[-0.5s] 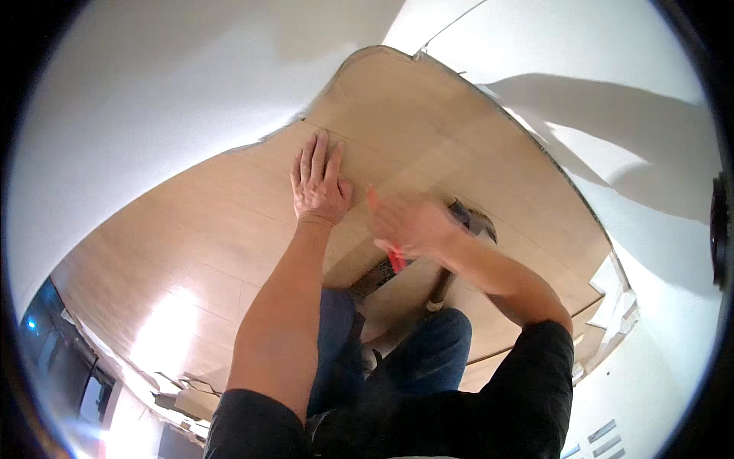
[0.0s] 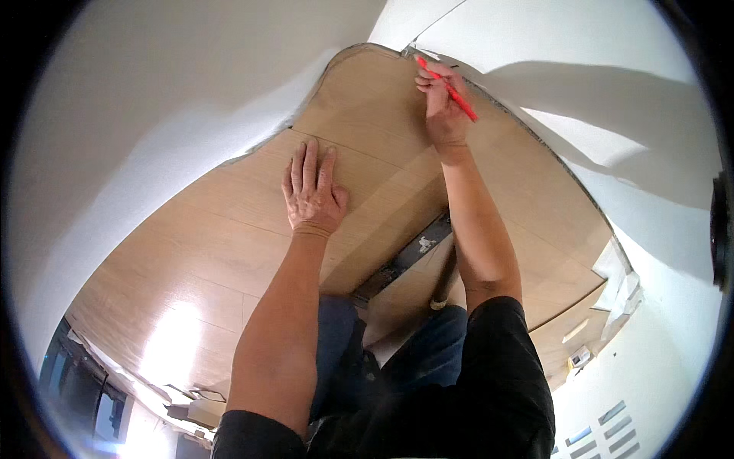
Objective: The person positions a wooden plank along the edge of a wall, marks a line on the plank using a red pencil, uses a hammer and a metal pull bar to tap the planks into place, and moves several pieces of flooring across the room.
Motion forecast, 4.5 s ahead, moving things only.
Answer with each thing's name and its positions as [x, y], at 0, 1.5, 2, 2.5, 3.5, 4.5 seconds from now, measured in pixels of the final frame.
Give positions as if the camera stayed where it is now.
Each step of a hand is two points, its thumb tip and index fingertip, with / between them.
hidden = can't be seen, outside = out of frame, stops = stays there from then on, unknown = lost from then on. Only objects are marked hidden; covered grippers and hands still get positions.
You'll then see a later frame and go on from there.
red pencil: [446, 88] [431, 94] [443, 102] [349, 242] stops
wooden flooring plank with a curved cut end: [510, 172] [510, 172] [510, 172] [505, 164] [503, 156] [551, 345]
left hand: [331, 186]/[331, 149] [331, 185]/[328, 149] [335, 183]/[334, 149] [329, 181]/[325, 145] [332, 178]/[329, 147] [284, 348]/[270, 319]
right hand: [429, 80]/[429, 69] [412, 81]/[415, 77] [423, 91]/[428, 87] [536, 157]/[545, 144] [558, 170]/[560, 155] [587, 392]/[597, 383]

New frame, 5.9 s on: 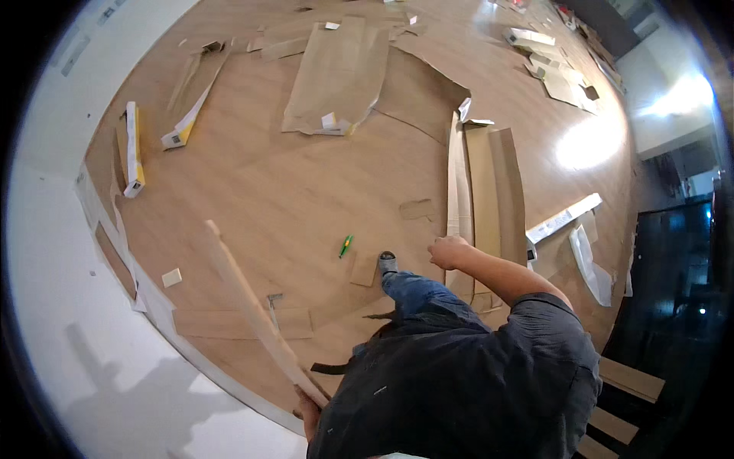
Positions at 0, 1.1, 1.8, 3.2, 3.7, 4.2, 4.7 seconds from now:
wooden flooring plank with a curved cut end: [264, 321] [374, 7] outside outside outside outside outside
left hand: [290, 385]/[303, 378] [348, 17]/[347, 35] outside outside outside outside outside
right hand: [432, 266]/[433, 260] [507, 137]/[505, 140] [503, 25]/[505, 30] outside outside outside outside

